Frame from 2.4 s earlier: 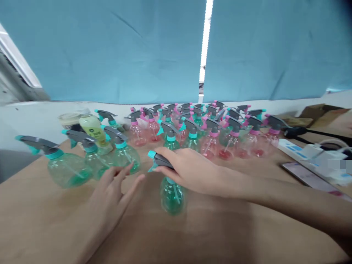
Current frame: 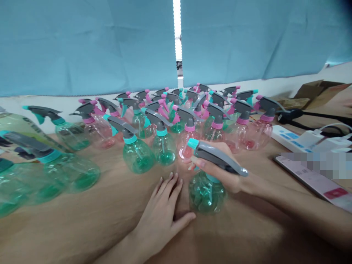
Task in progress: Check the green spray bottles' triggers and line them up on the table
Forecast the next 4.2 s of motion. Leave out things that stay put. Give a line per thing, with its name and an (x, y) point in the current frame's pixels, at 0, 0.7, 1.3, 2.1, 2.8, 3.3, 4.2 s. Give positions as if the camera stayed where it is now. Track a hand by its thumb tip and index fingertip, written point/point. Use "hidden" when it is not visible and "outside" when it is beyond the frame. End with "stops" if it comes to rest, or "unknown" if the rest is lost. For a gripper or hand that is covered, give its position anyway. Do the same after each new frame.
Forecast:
right hand: (195, 163)/(203, 170) (193, 168)/(185, 158) (191, 166)/(184, 159) (192, 169)/(180, 152) (193, 168)/(197, 166) (192, 167)/(192, 165) (192, 171)/(184, 154)

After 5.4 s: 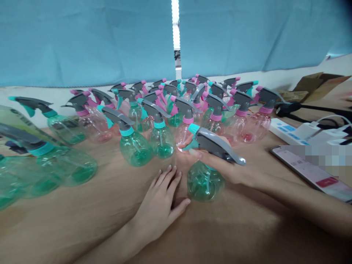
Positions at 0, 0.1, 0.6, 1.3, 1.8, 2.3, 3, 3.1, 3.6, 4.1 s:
right hand: (192, 154)/(189, 152) (194, 152)/(195, 152) (194, 151)/(212, 158) (193, 159)/(183, 149) (193, 161)/(182, 145) (192, 162)/(181, 146) (192, 157)/(183, 152) (192, 156)/(187, 156) (191, 157)/(191, 159) (192, 161)/(184, 152)

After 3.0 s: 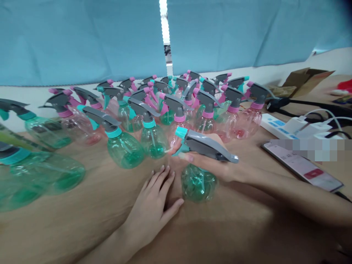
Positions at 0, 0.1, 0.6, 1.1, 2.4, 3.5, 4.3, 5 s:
green spray bottle with grey head: (200, 173) (200, 174) (200, 174) (199, 174) (198, 174) (202, 175) (201, 177) (201, 181)
right hand: (182, 159)/(173, 154) (182, 158)/(177, 158) (181, 159)/(182, 161) (182, 163)/(174, 153) (179, 162)/(173, 154) (183, 160)/(203, 165) (182, 165)/(171, 158) (176, 176)/(177, 156)

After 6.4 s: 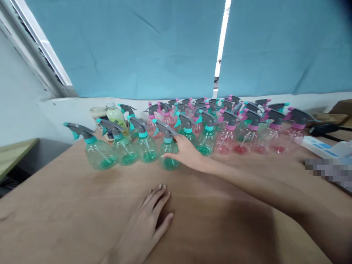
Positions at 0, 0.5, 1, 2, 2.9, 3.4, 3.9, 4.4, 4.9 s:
green spray bottle with grey head: (169, 150) (167, 143) (167, 141) (166, 136) stops
green spray bottle with grey head: (188, 133) (188, 133) (188, 133) (188, 133) (199, 159) (235, 163) (248, 160) (254, 155) (256, 155)
left hand: (170, 214)/(170, 193) (169, 199)/(169, 183) (166, 179)/(165, 168) (166, 178)/(168, 170) (200, 175)/(187, 153) (230, 182)/(220, 156) (244, 182)/(233, 154) (227, 189)/(223, 163) (228, 188)/(223, 164)
right hand: (163, 157)/(168, 137) (162, 150)/(168, 135) (162, 146)/(169, 132) (193, 141)/(195, 133) (199, 169)/(205, 152) (238, 161)/(230, 141) (242, 146)/(235, 138) (242, 144)/(247, 146) (244, 144)/(253, 148)

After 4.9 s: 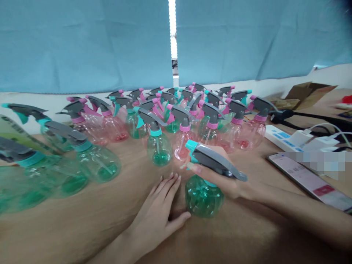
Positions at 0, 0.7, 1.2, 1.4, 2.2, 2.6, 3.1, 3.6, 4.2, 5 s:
right hand: (190, 168)/(202, 175) (183, 179)/(177, 159) (189, 179)/(183, 167) (186, 172)/(181, 168) (191, 164)/(184, 162) (190, 160)/(192, 163) (190, 160)/(193, 163) (190, 160)/(185, 156) stops

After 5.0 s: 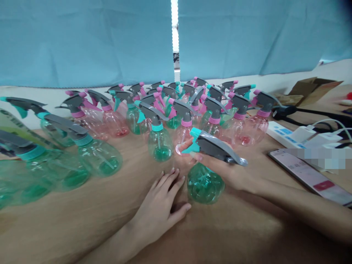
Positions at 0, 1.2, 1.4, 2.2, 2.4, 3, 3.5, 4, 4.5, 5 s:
right hand: (193, 155)/(187, 152) (192, 155)/(209, 161) (192, 156)/(191, 155) (191, 157)/(182, 144) (191, 159)/(183, 143) (191, 162)/(178, 149) (195, 165)/(187, 166) (195, 164)/(190, 166) (191, 161)/(184, 157) (191, 151)/(198, 164)

